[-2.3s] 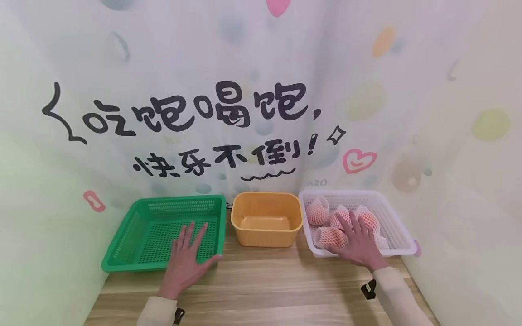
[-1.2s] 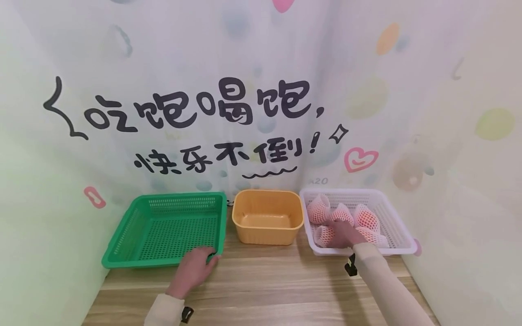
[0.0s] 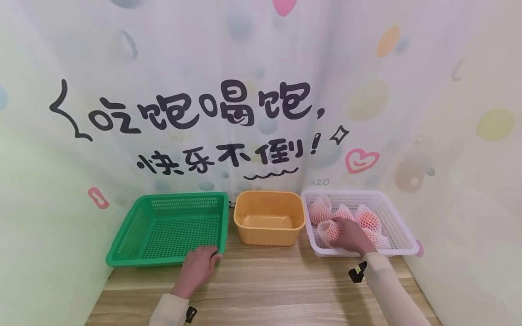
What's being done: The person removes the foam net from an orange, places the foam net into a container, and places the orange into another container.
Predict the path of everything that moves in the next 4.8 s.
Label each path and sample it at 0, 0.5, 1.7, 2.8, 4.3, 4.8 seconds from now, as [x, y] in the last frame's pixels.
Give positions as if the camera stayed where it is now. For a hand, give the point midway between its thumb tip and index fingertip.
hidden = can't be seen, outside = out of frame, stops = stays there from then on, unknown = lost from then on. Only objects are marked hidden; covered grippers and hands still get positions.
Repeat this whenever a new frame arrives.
orange: [330, 232] [328, 223] [289, 234] [271, 255] [266, 270] [266, 270]
white foam net: [329, 232] [327, 224] [289, 237] [271, 259] [266, 266] [266, 266]
left hand: [219, 256] [220, 254] [220, 246] [256, 250] [262, 258] [266, 259]
right hand: [327, 231] [325, 222] [287, 233] [269, 254] [268, 260] [271, 259]

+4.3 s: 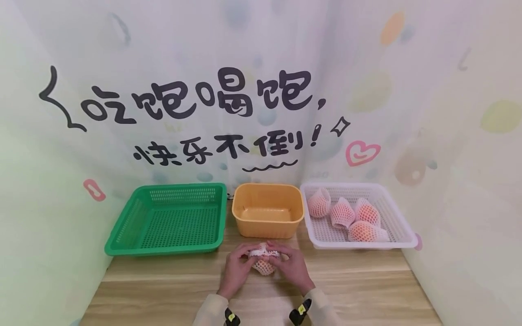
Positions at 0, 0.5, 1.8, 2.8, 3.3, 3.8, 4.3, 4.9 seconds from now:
white foam net: [263, 259] [263, 259] [266, 259] [266, 258] [264, 258] [266, 257] [265, 254] [275, 229]
left hand: [259, 250] [263, 251] [265, 253] [266, 254] [261, 255] [266, 259] [264, 258] [263, 262]
right hand: [266, 253] [269, 252] [269, 253] [266, 254] [269, 254] [273, 253] [272, 250] [282, 224]

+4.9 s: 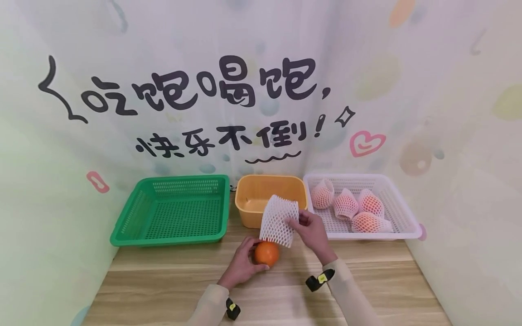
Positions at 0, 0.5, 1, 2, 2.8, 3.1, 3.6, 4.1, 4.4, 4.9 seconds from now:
orange: [266, 254] [266, 254] [266, 254] [265, 254] [244, 223] [226, 208] [210, 191] [207, 190] [208, 192] [211, 197]
white foam net: [279, 221] [289, 199] [289, 192] [284, 203] stops
left hand: [266, 254] [267, 253] [267, 254] [267, 253] [242, 222] [225, 205] [209, 188] [207, 187] [208, 189] [210, 196]
right hand: [285, 217] [295, 194] [294, 187] [292, 190] [271, 203] [258, 212] [233, 222] [217, 235] [215, 239] [215, 239]

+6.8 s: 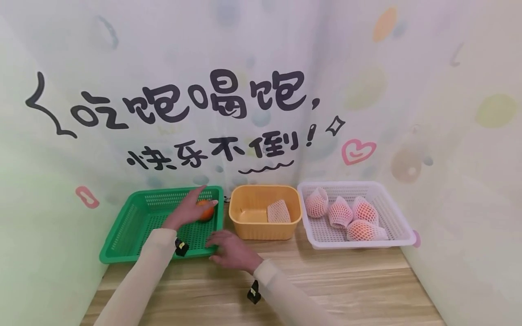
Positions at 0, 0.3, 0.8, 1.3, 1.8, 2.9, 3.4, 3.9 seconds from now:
left hand: [211, 192] [213, 199] [221, 227] [219, 236] stops
right hand: [208, 251] [214, 249] [244, 226] [282, 202] [309, 194] [310, 205] unknown

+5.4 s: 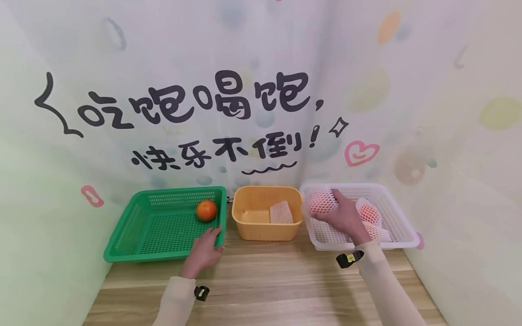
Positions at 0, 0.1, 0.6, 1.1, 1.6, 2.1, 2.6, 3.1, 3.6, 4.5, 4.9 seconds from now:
orange: [321, 203] [319, 205] [305, 219] [285, 236] [275, 253] [269, 265] [266, 269] [266, 271] stops
white foam net: [320, 202] [317, 205] [302, 218] [284, 234] [274, 250] [268, 262] [266, 266] stops
left hand: [222, 236] [222, 236] [223, 235] [241, 237] [256, 241] [265, 256] [264, 260] stops
right hand: [318, 201] [315, 202] [300, 218] [283, 236] [272, 251] [266, 264] [265, 264] [267, 262] stops

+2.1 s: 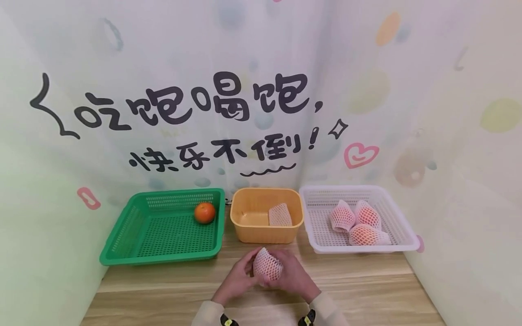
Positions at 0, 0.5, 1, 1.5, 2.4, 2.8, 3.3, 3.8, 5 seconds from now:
white foam net: [267, 265] [265, 269] [264, 272] [263, 270] [262, 270] [263, 270] [262, 270] [264, 267] [275, 207]
left hand: [263, 259] [262, 263] [263, 266] [260, 264] [260, 266] [261, 265] [262, 267] [261, 270] [262, 275]
right hand: [264, 267] [264, 267] [266, 265] [266, 263] [264, 265] [268, 265] [263, 261] [266, 256] [278, 194]

